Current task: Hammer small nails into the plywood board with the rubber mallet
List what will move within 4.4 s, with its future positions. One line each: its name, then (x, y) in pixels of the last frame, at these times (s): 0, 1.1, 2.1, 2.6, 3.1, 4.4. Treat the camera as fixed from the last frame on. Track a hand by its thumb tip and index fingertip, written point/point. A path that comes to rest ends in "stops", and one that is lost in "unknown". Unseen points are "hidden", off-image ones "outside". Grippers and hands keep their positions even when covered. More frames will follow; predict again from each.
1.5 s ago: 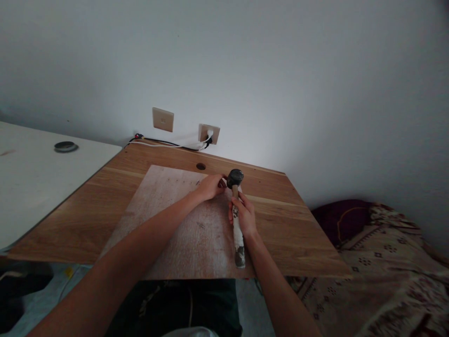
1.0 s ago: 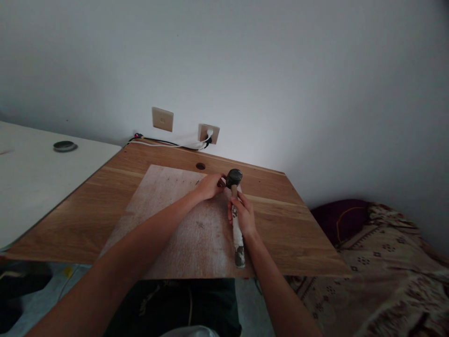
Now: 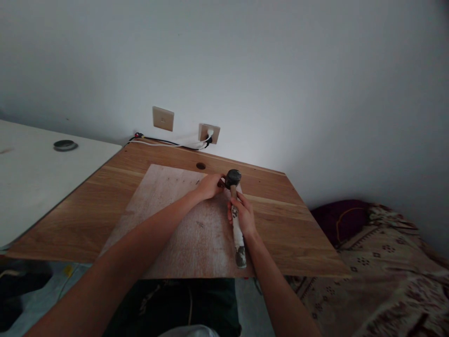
small metal nail: hidden hidden hidden hidden (197, 180) (218, 182)
left hand: (221, 189)/(227, 182) (222, 189)/(227, 182) (222, 189)/(228, 182) (222, 175)/(225, 174) (204, 175)/(204, 175) (214, 185)/(219, 185)
right hand: (229, 197)/(228, 194) (232, 197)/(232, 197) (234, 195)/(236, 201) stops

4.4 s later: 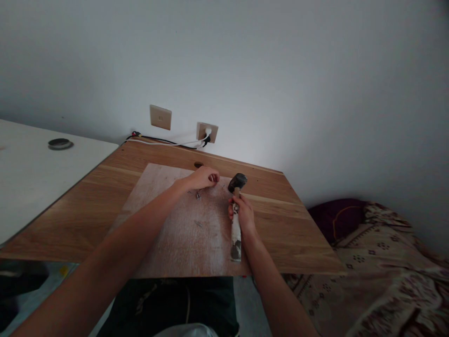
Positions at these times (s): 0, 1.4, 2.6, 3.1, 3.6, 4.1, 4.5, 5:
rubber mallet with worn white handle: (236, 210) (236, 210) (226, 201) (223, 206) (225, 204) (232, 203) stops
small metal nail: hidden hidden hidden hidden hidden (201, 185) (210, 178) (209, 179)
left hand: (212, 184)/(217, 184) (214, 187)/(216, 184) (213, 187)/(218, 177) (212, 187)/(218, 176) (206, 176)/(213, 173) (197, 184)/(198, 184) (204, 179)/(211, 178) (203, 184)/(206, 183)
right hand: (232, 194)/(232, 201) (232, 192)/(232, 200) (224, 189)/(222, 192) (219, 192)/(218, 195) (222, 191)/(221, 194) (232, 186)/(230, 196) stops

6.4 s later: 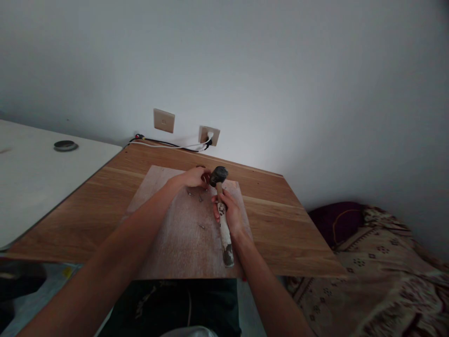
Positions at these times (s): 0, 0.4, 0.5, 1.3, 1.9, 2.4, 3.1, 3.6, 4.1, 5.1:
rubber mallet with worn white handle: (222, 207) (221, 208) (220, 206) (221, 208) (223, 206) (224, 206) (223, 207) (222, 207) (218, 197) (216, 202)
small metal nail: hidden hidden hidden hidden (203, 190) (202, 178) (201, 182) stops
left hand: (208, 189)/(211, 182) (207, 189)/(212, 180) (208, 189)/(212, 180) (207, 189)/(212, 180) (203, 192)/(206, 185) (197, 180)/(202, 181) (196, 184)/(200, 185) (200, 186)/(202, 185) (201, 186)/(204, 178) (199, 185)/(203, 177)
right hand: (218, 193)/(216, 198) (216, 193)/(214, 198) (216, 193)/(214, 198) (216, 195)/(214, 196) (220, 192)/(217, 199) (221, 191)/(217, 200) (220, 192)/(217, 200) (218, 195)/(216, 198) (215, 187)/(213, 188) (211, 189)/(208, 190)

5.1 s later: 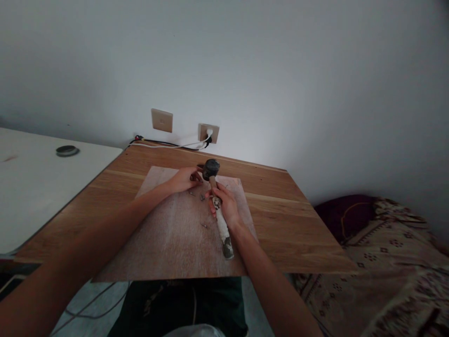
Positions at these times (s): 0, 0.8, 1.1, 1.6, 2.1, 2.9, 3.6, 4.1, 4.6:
rubber mallet with worn white handle: (217, 200) (213, 203) (213, 204) (217, 202) (217, 202) (216, 202) (206, 197) (205, 201) (206, 201)
small metal nail: hidden hidden hidden (193, 191) (194, 182) stops
left hand: (200, 183)/(204, 175) (201, 184)/(204, 174) (198, 183)/(203, 174) (195, 191)/(193, 190) (190, 184)/(193, 184) (190, 182)/(192, 181) (192, 184)/(195, 177) unknown
right hand: (212, 188)/(209, 188) (207, 192)/(206, 193) (207, 192)/(206, 192) (212, 190)/(211, 193) (212, 190)/(210, 193) (211, 190)/(210, 194) (200, 184)/(198, 185) (198, 189)/(198, 191) (199, 190)/(199, 192)

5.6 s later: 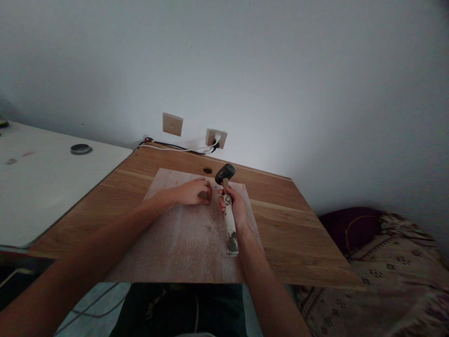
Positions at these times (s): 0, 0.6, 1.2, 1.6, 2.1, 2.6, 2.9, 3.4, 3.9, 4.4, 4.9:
rubber mallet with worn white handle: (227, 200) (227, 201) (225, 201) (224, 202) (222, 198) (207, 202) (205, 203) (205, 204) (229, 195) (225, 196) (210, 201)
small metal nail: (209, 199) (207, 186) (195, 177) (193, 181) (193, 182) (191, 181) (189, 181) (191, 182) hidden hidden hidden
small metal nail: hidden hidden (208, 199) (208, 199) (208, 199) hidden hidden hidden hidden (211, 199) (186, 180)
left hand: (207, 202)/(209, 203) (207, 189)/(206, 189) (195, 179)/(195, 178) (193, 183)/(192, 184) (192, 186)/(192, 185) (192, 186)/(195, 178) (191, 185)/(196, 176) (191, 186)/(195, 176) (201, 190)/(208, 187) (203, 201)/(206, 206) (183, 183)/(186, 182)
right hand: (224, 185)/(220, 193) (222, 185)/(218, 193) (220, 185)/(217, 194) (219, 187)/(216, 195) (217, 184)/(214, 191) (199, 190)/(200, 193) (196, 191)/(197, 196) (196, 192)/(197, 193) (228, 181)/(227, 183) (222, 180)/(221, 187) (204, 187)/(205, 191)

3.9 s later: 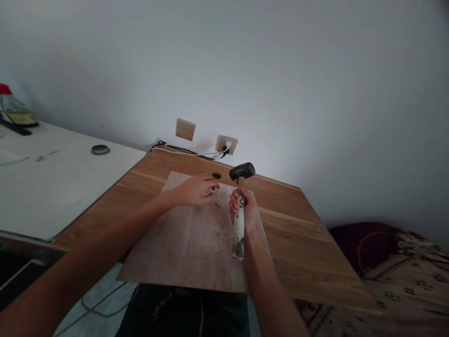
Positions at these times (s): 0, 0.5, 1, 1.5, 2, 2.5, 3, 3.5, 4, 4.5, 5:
rubber mallet with worn white handle: (241, 201) (237, 202) (222, 207) (217, 207) (208, 208) (211, 206) (242, 198) (236, 199) (234, 199) (233, 200) (228, 202)
small metal nail: hidden (221, 204) (197, 184) (197, 184) (194, 184) (195, 184) (188, 185) (188, 185) hidden hidden hidden
small metal nail: (218, 232) (218, 232) (218, 232) (218, 232) (218, 232) (218, 232) (218, 232) (220, 233) (204, 183) (191, 180) (189, 184)
left hand: (212, 194)/(218, 192) (213, 205)/(215, 211) (195, 186)/(197, 186) (194, 188)/(195, 188) (195, 187)/(198, 175) (194, 187)/(198, 177) (216, 233)/(222, 236) (220, 237)/(220, 242) (200, 186)/(205, 189) (189, 184)/(190, 185) (188, 186)/(189, 185)
right hand: (240, 188)/(239, 190) (234, 187)/(232, 193) (217, 193)/(217, 196) (211, 193)/(211, 198) (200, 195)/(200, 196) (204, 194)/(205, 197) (238, 183)/(235, 190) (233, 185)/(229, 193) (231, 185)/(228, 194) (229, 184)/(226, 193) (224, 187)/(223, 195)

